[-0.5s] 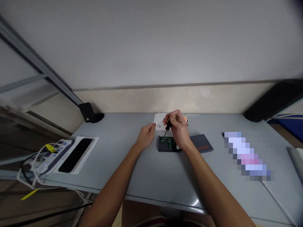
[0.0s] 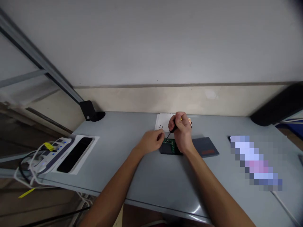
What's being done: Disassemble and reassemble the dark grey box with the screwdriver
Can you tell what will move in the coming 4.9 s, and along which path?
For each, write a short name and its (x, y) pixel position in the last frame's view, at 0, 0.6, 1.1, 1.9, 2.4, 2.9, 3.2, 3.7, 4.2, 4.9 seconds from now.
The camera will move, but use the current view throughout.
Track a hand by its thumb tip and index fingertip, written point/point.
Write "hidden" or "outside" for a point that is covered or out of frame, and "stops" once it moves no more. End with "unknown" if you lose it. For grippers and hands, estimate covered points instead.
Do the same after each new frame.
black and yellow screwdriver: (174, 129) (174, 128) (177, 126) (175, 126) (175, 127) (174, 127) (175, 127) (174, 126) (181, 123) (203, 119)
left hand: (162, 136)/(161, 140) (162, 138)/(160, 142) (162, 138)/(161, 142) (162, 138)/(160, 142) (161, 138)/(160, 142) (161, 138)/(159, 142) (161, 138)/(160, 142) (161, 138)/(160, 142) (166, 139)/(168, 137) (173, 126)/(174, 127)
right hand: (177, 113)/(175, 119) (180, 112)/(177, 119) (183, 110)/(182, 120) (179, 112)/(178, 121) (180, 112)/(179, 120) (178, 112)/(177, 121) (178, 113)/(178, 120) (178, 112)/(177, 120) (193, 106)/(187, 117) (217, 103)/(209, 112)

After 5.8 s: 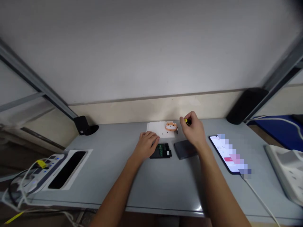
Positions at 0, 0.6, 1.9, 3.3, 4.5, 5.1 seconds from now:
black and yellow screwdriver: (187, 122) (181, 134) (180, 134) (175, 136) stops
green circuit board: (163, 149) (160, 147) (168, 165) stops
dark grey box base: (158, 152) (156, 148) stops
dark grey box lid with red lettering: (186, 149) (180, 146) (176, 146) (173, 146) stops
left hand: (158, 139)/(160, 141) (160, 153)/(164, 141) (144, 136)/(147, 138) (146, 143)/(150, 144) stops
right hand: (180, 119)/(185, 122) (176, 140)/(173, 135) (175, 138)/(172, 134) (172, 137)/(169, 133) (171, 137)/(169, 131) (172, 137)/(171, 136)

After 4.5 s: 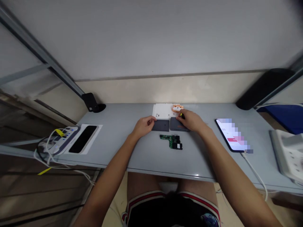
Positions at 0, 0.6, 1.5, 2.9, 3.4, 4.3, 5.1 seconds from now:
dark grey box lid with red lettering: (179, 125) (179, 125) (181, 125) (181, 124) (185, 125) (183, 125) (187, 118)
right hand: (178, 117)/(175, 113) (178, 117)/(177, 117) (180, 118)/(180, 117) (180, 118)/(179, 117) (184, 119)/(185, 120) (182, 118)/(181, 118) (176, 124)/(173, 120)

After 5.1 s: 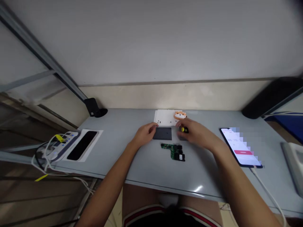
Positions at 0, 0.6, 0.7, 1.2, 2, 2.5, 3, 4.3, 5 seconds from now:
black and yellow screwdriver: (185, 130) (178, 152) (177, 152) (177, 133) (175, 136) (176, 135) (177, 134) (193, 116) (193, 116)
green circuit board: (175, 151) (172, 150) (172, 150) (169, 128) (168, 133) (168, 133) (168, 132) (170, 135) (170, 135)
left hand: (155, 128)/(158, 128) (152, 126)/(157, 123) (149, 126)/(154, 123) (151, 130)/(155, 132) (153, 132)/(158, 132) (154, 132)/(158, 132) (155, 132)/(158, 132) (172, 143)/(174, 130) (172, 142)/(176, 131)
right hand: (179, 133)/(175, 129) (182, 161)/(166, 146) (182, 161)/(166, 146) (172, 137)/(167, 131) (173, 140)/(167, 134) (172, 139)/(167, 133) (172, 138)/(167, 134) (192, 106)/(190, 115) (192, 107)/(190, 116)

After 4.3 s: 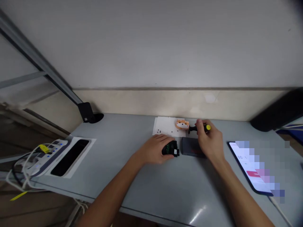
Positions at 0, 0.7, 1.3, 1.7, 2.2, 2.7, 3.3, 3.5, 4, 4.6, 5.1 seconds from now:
black and yellow screwdriver: (199, 129) (199, 128) (205, 130) (205, 131) (202, 133) (200, 133) (197, 135) (197, 132) (191, 132) (190, 133) (189, 133)
tiny black screw: (178, 131) (178, 131) (179, 132) (179, 134) (172, 139) (170, 139) (171, 140) (171, 140) hidden hidden hidden
left hand: (173, 157)/(176, 141) (174, 157)/(178, 143) (173, 156)/(177, 142) (173, 156)/(177, 141) (171, 141)/(173, 139) (170, 140)/(170, 142) (170, 141)/(170, 142) (170, 141)/(171, 142) (174, 153)/(176, 139) (174, 156)/(177, 142) (174, 156)/(176, 142)
right hand: (198, 118)/(195, 127) (198, 118)/(195, 127) (206, 118)/(201, 128) (206, 119)/(201, 129) (203, 120)/(197, 131) (202, 120)/(197, 131) (197, 123)/(194, 133) (195, 122)/(194, 128) (189, 125)/(189, 129) (187, 125)/(187, 131) (185, 127)/(186, 132)

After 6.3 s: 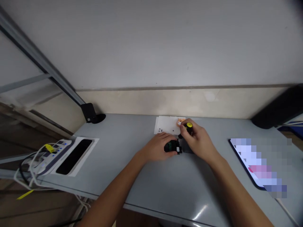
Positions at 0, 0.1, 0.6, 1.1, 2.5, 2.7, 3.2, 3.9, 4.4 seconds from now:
black and yellow screwdriver: (185, 131) (185, 131) (181, 125) (186, 128) (180, 129) (187, 130) stops
left hand: (176, 154)/(178, 142) (176, 153)/(178, 142) (177, 155)/(178, 142) (177, 154)/(178, 142) (176, 154)/(177, 142) (176, 154)/(175, 145) stops
right hand: (179, 127)/(180, 131) (178, 127)/(180, 131) (173, 118)/(177, 125) (181, 118)/(183, 126) (180, 121)/(180, 124) (181, 120)/(187, 125) (187, 118)/(188, 124) (189, 118)/(190, 126) (186, 119)/(187, 127)

